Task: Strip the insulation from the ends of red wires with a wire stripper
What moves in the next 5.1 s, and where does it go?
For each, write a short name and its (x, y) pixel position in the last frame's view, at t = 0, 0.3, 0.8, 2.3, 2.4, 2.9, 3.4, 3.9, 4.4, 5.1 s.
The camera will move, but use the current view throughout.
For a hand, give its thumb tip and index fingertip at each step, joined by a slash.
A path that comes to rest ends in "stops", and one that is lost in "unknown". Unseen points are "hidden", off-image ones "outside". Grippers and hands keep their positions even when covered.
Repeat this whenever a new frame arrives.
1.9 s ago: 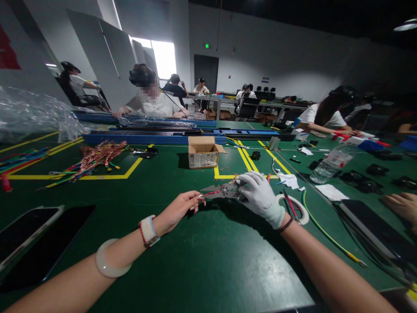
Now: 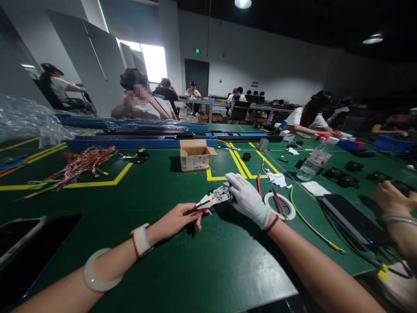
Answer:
left hand: (205, 213)/(210, 214) (206, 214)/(209, 214) (205, 215)/(208, 215) (201, 206)/(206, 205) (201, 206)/(206, 206) (199, 206)/(204, 200) (198, 203)/(203, 207) (198, 203)/(203, 205) (201, 203)/(205, 208) (199, 206)/(205, 206)
right hand: (231, 195)/(225, 189) (226, 201)/(221, 188) (225, 204)/(222, 190) (231, 196)/(226, 187) (230, 196)/(226, 187) (230, 197)/(228, 191) (228, 198)/(226, 190) (228, 197)/(229, 194) (229, 197)/(232, 197) (228, 199)/(224, 189)

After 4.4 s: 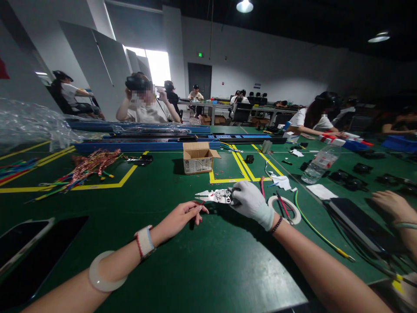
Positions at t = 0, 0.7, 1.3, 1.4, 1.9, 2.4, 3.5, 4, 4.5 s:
left hand: (204, 206)/(207, 212) (201, 209)/(208, 209) (203, 208)/(207, 211) (203, 209)/(207, 212) (203, 209)/(206, 214) (202, 210)/(206, 213) (203, 205)/(208, 210) (210, 215)/(213, 214) (212, 219)/(216, 219)
right hand: (232, 200)/(235, 201) (231, 202)/(227, 192) (233, 202)/(228, 188) (232, 203)/(228, 189) (230, 205)/(227, 190) (229, 205)/(226, 191) (232, 199)/(232, 198) (232, 204)/(229, 192) (233, 204)/(232, 201)

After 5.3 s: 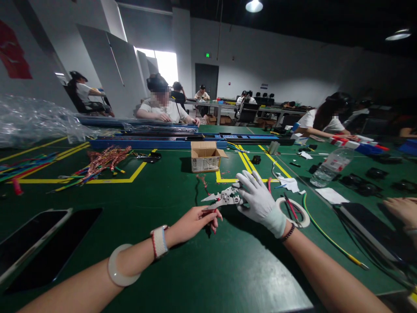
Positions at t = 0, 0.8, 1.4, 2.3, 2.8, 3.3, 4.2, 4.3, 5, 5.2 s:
metal wire stripper: (231, 197) (230, 196) (230, 196) (228, 197) (226, 196) (226, 198) (226, 201) (226, 200) (239, 176) (236, 154)
left hand: (220, 214)/(221, 219) (215, 208)/(221, 211) (215, 209)/(221, 211) (218, 211)/(222, 213) (218, 212)/(223, 214) (219, 213)/(222, 214) stops
right hand: (240, 204)/(234, 191) (239, 201)/(241, 201) (238, 201)/(238, 197) (237, 202)/(237, 200) (238, 203)/(232, 194) (235, 204)/(232, 200) (231, 208)/(233, 208) (230, 208)/(232, 209) (244, 183)/(246, 183) (240, 160)/(243, 158)

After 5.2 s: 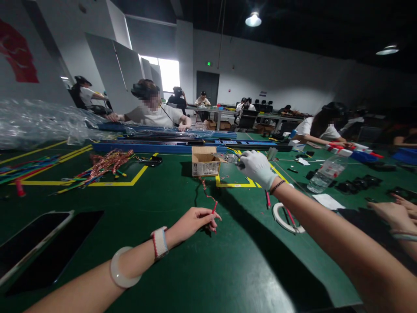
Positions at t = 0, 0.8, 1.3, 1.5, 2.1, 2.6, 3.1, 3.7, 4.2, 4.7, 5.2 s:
metal wire stripper: (236, 160) (229, 134) (235, 188) (236, 191) (240, 195) (240, 197) (237, 201) (237, 192) (239, 188) (239, 189) (236, 195)
red wire with exposed copper strands: (214, 201) (213, 200) (208, 193) (209, 195) (211, 198) (211, 198) (208, 193) (206, 180) (208, 185) stops
left hand: (218, 216)/(220, 220) (218, 216)/(222, 219) (212, 201)/(217, 205) (214, 205)/(218, 210) (213, 207)/(218, 212) (213, 207)/(218, 213) (211, 203)/(214, 208) (205, 188)/(208, 194) (203, 191)/(207, 195) (203, 194)/(205, 196) (201, 193)/(203, 192)
right hand: (240, 166)/(243, 164) (225, 143)/(222, 142) (242, 194)/(238, 187) (246, 197)/(243, 191) (251, 202)/(248, 194) (248, 203)/(249, 202) (239, 211)/(245, 218) (246, 203)/(244, 197) (252, 199)/(248, 190) (251, 200)/(246, 190) (247, 205)/(246, 204)

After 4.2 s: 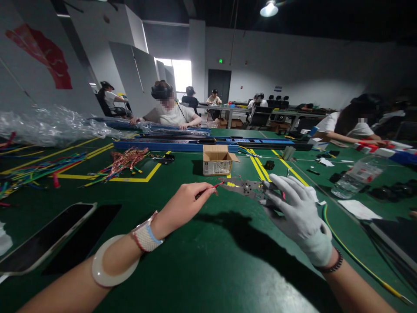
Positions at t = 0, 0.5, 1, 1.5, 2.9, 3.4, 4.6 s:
metal wire stripper: (253, 190) (252, 190) (249, 197) (251, 189) (224, 216) (247, 230) (230, 221)
red wire with exposed copper strands: (219, 184) (221, 185) (219, 186) (217, 180) (218, 190) (218, 202) (156, 136)
left hand: (215, 190)/(218, 195) (214, 193)/(216, 195) (212, 193)/(214, 192) (202, 186)/(208, 182) (211, 197)/(209, 211) (203, 196)/(210, 202) (156, 149)/(165, 151)
right hand: (267, 202)/(263, 192) (266, 203)/(260, 192) (261, 208)/(260, 206) (264, 200)/(259, 193) (224, 230)/(221, 250) (261, 241)/(277, 273) (241, 229)/(244, 249)

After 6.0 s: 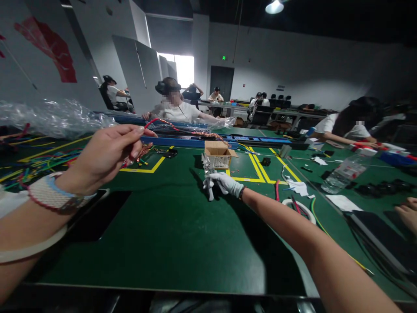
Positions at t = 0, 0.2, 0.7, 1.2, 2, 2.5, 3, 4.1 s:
metal wire stripper: (208, 171) (220, 182) (226, 169) (263, 192) (252, 161) (256, 169) (260, 178) (243, 185)
red wire with exposed copper strands: (156, 120) (156, 123) (153, 131) (194, 167) (191, 168) (223, 169) (222, 180) (220, 186)
left hand: (144, 134)/(150, 140) (144, 136)/(154, 139) (142, 147)/(151, 149) (186, 178)/(191, 180) (185, 179)/(189, 180) (220, 177)/(224, 175) (216, 185)/(220, 189) (216, 192)/(213, 192)
right hand: (209, 176)/(208, 181) (225, 183)/(227, 198) (226, 169)/(227, 179) (260, 193)/(258, 203) (247, 163)/(245, 166) unknown

